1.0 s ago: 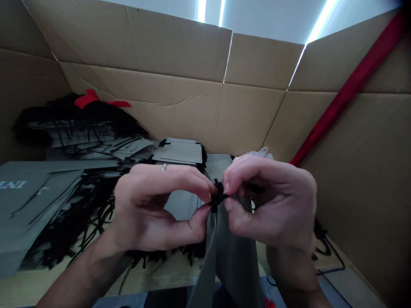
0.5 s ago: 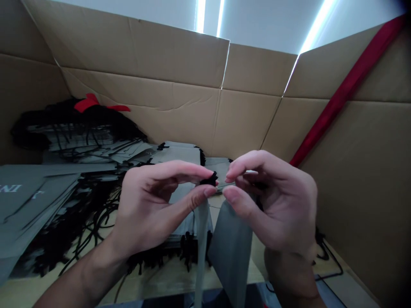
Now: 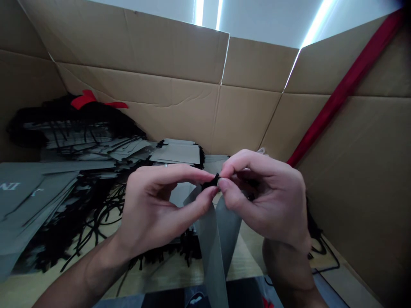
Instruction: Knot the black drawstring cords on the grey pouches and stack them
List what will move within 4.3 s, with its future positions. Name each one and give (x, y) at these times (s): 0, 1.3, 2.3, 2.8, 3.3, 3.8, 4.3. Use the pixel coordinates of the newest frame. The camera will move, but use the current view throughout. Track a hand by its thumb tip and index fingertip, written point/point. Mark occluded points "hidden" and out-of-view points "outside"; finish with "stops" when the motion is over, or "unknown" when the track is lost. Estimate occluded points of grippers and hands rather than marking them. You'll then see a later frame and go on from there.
grey drawstring pouch: (212, 250) (213, 251) (198, 250) (204, 253) (201, 255) (206, 256) (194, 266)
grey drawstring pouch with white lettering: (229, 229) (230, 224) (220, 225) (227, 221) (225, 223) (229, 215) (226, 218)
left hand: (212, 188)/(217, 181) (202, 199)/(215, 200) (227, 188)/(218, 175) (218, 191)/(221, 181) (214, 190)/(216, 182) (219, 191)/(222, 200) (215, 200)/(219, 205)
right hand: (221, 183)/(223, 187) (222, 190)/(219, 186) (218, 181)/(221, 177) (216, 179)/(222, 180) (216, 177)/(222, 181) (215, 183)/(227, 175) (208, 217)/(216, 197)

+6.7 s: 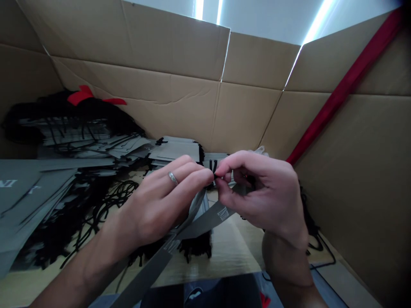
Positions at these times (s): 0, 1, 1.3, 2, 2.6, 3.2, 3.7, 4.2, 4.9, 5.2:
grey drawstring pouch: (161, 257) (170, 257) (181, 268) (174, 265) (173, 265) (176, 265) (189, 260) (171, 266) (166, 254) (174, 261)
grey drawstring pouch with white lettering: (211, 218) (215, 215) (223, 231) (221, 214) (220, 213) (217, 216) (219, 219) (212, 221) (208, 222) (209, 229)
left hand: (197, 186)/(220, 187) (220, 195)/(212, 206) (231, 221)/(211, 221) (210, 199)/(204, 208) (216, 190)/(210, 198) (216, 190)/(204, 201) (218, 191)/(212, 191) (196, 189)/(212, 188) (215, 177)/(211, 180) (220, 191)/(210, 204)
right hand: (221, 182)/(219, 181) (221, 192)/(227, 183) (204, 230)/(215, 204) (213, 212)/(217, 168) (216, 183)/(221, 170) (216, 187)/(225, 177) (223, 189)/(220, 191) (222, 188)/(221, 186) (223, 182)/(226, 180) (222, 184)/(227, 183)

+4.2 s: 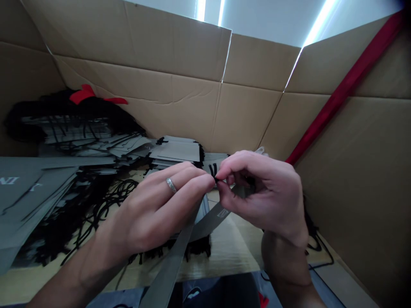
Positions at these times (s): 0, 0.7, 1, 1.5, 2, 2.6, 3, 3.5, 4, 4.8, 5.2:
grey drawstring pouch: (172, 261) (168, 249) (175, 256) (182, 263) (184, 263) (191, 253) (203, 238) (210, 230) (217, 230) (224, 233) (226, 240)
grey drawstring pouch with white lettering: (212, 219) (209, 220) (209, 226) (226, 221) (225, 217) (227, 206) (228, 204) (229, 209) hidden hidden hidden
left hand: (196, 187)/(212, 187) (215, 175)/(211, 179) (220, 189)/(211, 202) (222, 211)/(218, 222) (215, 205)/(205, 218) (217, 192)/(213, 200) (211, 185)/(207, 199) (202, 188)/(217, 187) (199, 180)/(214, 185) (203, 182)/(212, 185) (224, 188)/(220, 196)
right hand: (222, 186)/(221, 184) (223, 181)/(226, 178) (222, 182)/(228, 181) (207, 227)/(214, 203) (208, 221)/(215, 195) (216, 200)/(224, 170) (222, 182)/(221, 177) (223, 184)/(221, 179) (218, 186)/(217, 182) (220, 185)/(221, 182) (226, 178)/(230, 178)

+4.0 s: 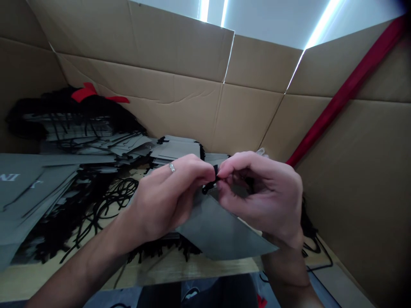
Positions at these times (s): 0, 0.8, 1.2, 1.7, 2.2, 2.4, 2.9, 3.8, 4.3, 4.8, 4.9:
grey drawstring pouch: (218, 229) (226, 233) (227, 239) (191, 261) (188, 260) (189, 248) (207, 229) (210, 261) (208, 261) (200, 261) (196, 261)
grey drawstring pouch with white lettering: hidden hidden hidden (230, 211) (231, 205) (233, 203) (234, 197) (232, 203) (228, 203) (221, 205) (222, 205)
left hand: (201, 180)/(216, 184) (204, 181)/(214, 184) (226, 188)/(222, 196) (225, 204)/(215, 218) (211, 199)/(207, 216) (213, 194)/(213, 203) (215, 188)/(210, 201) (211, 191)/(204, 210) (221, 182)/(209, 210) (219, 185)/(199, 217) (218, 185)/(196, 219)
right hand: (220, 186)/(219, 181) (222, 185)/(223, 181) (228, 178)/(232, 178) (206, 223)/(220, 201) (218, 209)/(225, 173) (220, 194)/(223, 173) (221, 181)/(221, 177) (221, 184)/(222, 176) (217, 175)/(219, 191) (216, 178)/(221, 195) (215, 180)/(221, 196)

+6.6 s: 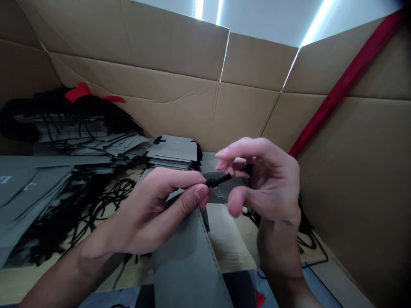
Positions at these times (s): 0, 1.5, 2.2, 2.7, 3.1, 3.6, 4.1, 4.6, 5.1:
grey drawstring pouch: (186, 261) (187, 271) (200, 255) (214, 241) (207, 236) (223, 232) (217, 228) (206, 244) (173, 234)
grey drawstring pouch with white lettering: (228, 190) (229, 210) (228, 190) (223, 190) (228, 195) (227, 189) (222, 185) (222, 203) outside
left hand: (209, 188)/(197, 215) (213, 207)/(213, 226) (211, 177)/(211, 196) (207, 175)/(209, 193) (208, 180)/(208, 194) (195, 182)/(215, 186) (210, 169)/(209, 163) (202, 160)/(201, 157) (181, 143)/(178, 138)
right hand: (215, 221)/(219, 158) (221, 235)/(217, 205) (216, 181)/(227, 158) (214, 174)/(218, 173) (217, 180)/(215, 176) (215, 183)/(216, 177) (226, 183)/(240, 170) (220, 158)/(232, 153) (233, 144)/(225, 140)

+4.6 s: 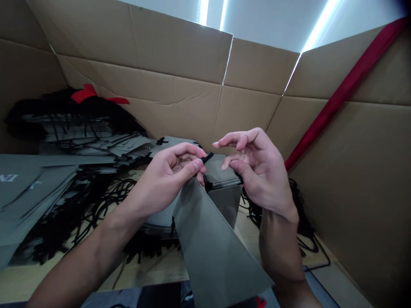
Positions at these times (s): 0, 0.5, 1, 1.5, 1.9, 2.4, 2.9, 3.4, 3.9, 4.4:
grey drawstring pouch: (212, 244) (178, 234) (177, 243) (191, 228) (151, 261) (140, 238) (149, 206) (159, 183) (155, 178) (157, 179)
grey drawstring pouch with white lettering: (226, 204) outside outside (212, 301) (210, 287) (200, 222) (194, 201) (189, 186) (189, 181) (191, 182)
left hand: (208, 161)/(206, 158) (187, 144)/(184, 140) (187, 141)/(179, 138) (204, 163)/(206, 155) (196, 166)/(202, 163) (174, 153)/(185, 150) (187, 158)/(188, 156) (189, 157)/(190, 153) (191, 162)/(191, 156) (192, 161)/(192, 156)
right hand: (226, 160)/(238, 155) (236, 146)/(229, 142) (242, 302)/outside outside/(164, 301) unknown

